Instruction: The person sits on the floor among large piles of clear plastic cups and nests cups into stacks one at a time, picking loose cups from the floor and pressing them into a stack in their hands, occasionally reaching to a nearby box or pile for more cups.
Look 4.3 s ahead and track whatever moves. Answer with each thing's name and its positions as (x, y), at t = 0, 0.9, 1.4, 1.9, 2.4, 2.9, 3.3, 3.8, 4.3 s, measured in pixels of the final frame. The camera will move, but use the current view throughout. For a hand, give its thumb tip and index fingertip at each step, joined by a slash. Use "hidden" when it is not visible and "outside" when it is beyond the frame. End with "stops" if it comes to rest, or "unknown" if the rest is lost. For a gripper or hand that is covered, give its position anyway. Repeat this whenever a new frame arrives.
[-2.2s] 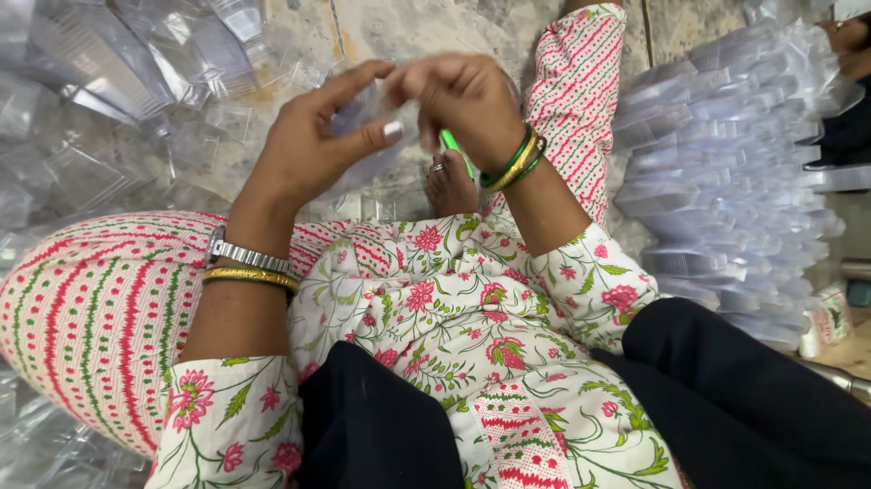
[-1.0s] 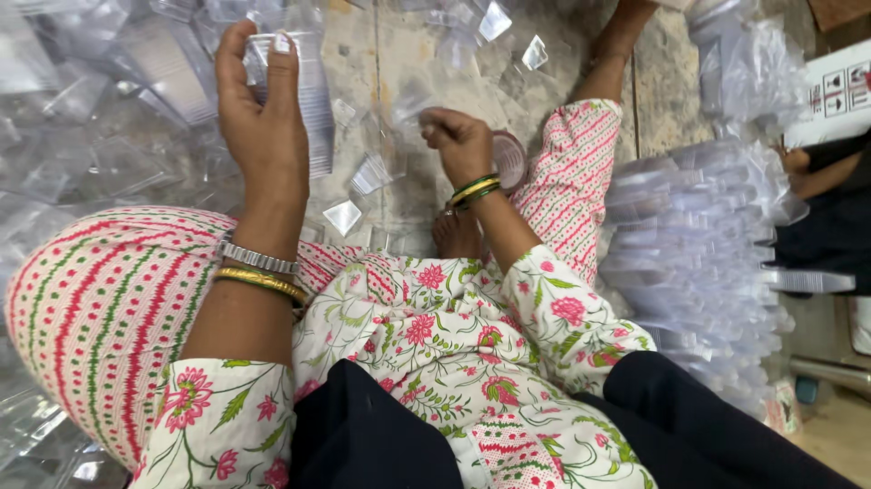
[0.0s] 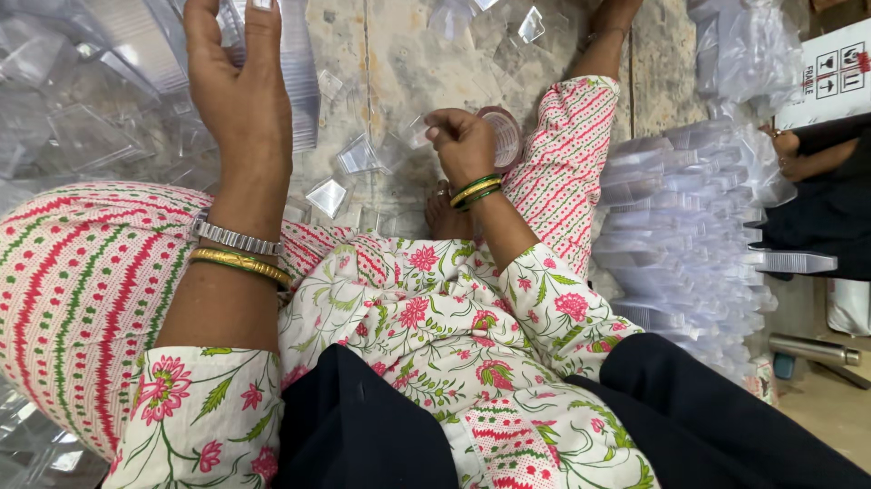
tall stack of clear plastic cups: (291, 71) (298, 76) (355, 127) (335, 105) (380, 151) (490, 203) (607, 239) (619, 237) (582, 279)
single clear plastic cup: (414, 133) (396, 159) hidden hidden hidden hidden hidden hidden hidden
left hand: (260, 6)/outside (274, 20)/outside (376, 115)/(353, 56) (269, 36)/(334, 51) (317, 53)/(382, 102) (281, 108)/(369, 127) (187, 97)/(242, 112) (198, 107)/(235, 118) (213, 118)/(242, 126)
right hand: (430, 128)/(425, 118) (396, 165)/(401, 145) (402, 94)/(385, 86) (391, 80)/(386, 70) (423, 132)/(414, 84) (414, 217)/(446, 102) (549, 222)/(484, 151) (619, 236)/(583, 202) (595, 273)/(560, 268)

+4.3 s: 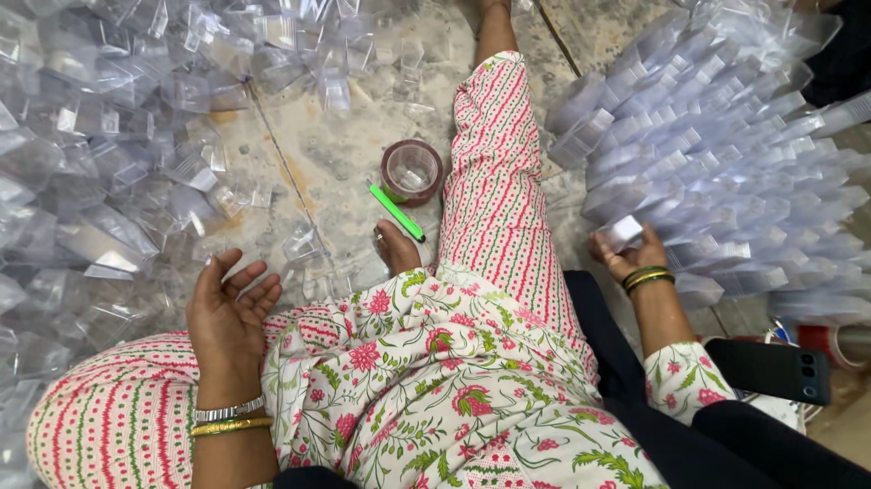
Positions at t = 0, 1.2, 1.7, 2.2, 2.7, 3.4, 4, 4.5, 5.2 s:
tall stack of clear plastic cups: (622, 236) (662, 201) (648, 206) stops
short stack of clear plastic cups: hidden hidden hidden hidden hidden hidden (299, 226) (299, 226) (328, 231)
reddish-brown tape roll: (411, 171) (411, 171) (411, 171) (411, 171) (411, 171) (411, 171) (418, 168) (432, 149) (432, 149)
left hand: (209, 262)/(238, 255) (118, 247)/(148, 229) (127, 248)/(102, 241) (114, 275)/(80, 267) (137, 261)/(116, 254) (171, 256)/(153, 248) (160, 235)/(155, 227) (200, 253)/(206, 246) (267, 259)/(253, 239)
right hand: (643, 221)/(606, 231) (722, 190)/(690, 179) (387, 217)/(373, 199) (221, 296)/(174, 263) (296, 338)/(255, 322) (228, 189)/(204, 125) (410, 182)/(393, 154) (346, 205)/(331, 188) (327, 218)/(315, 200)

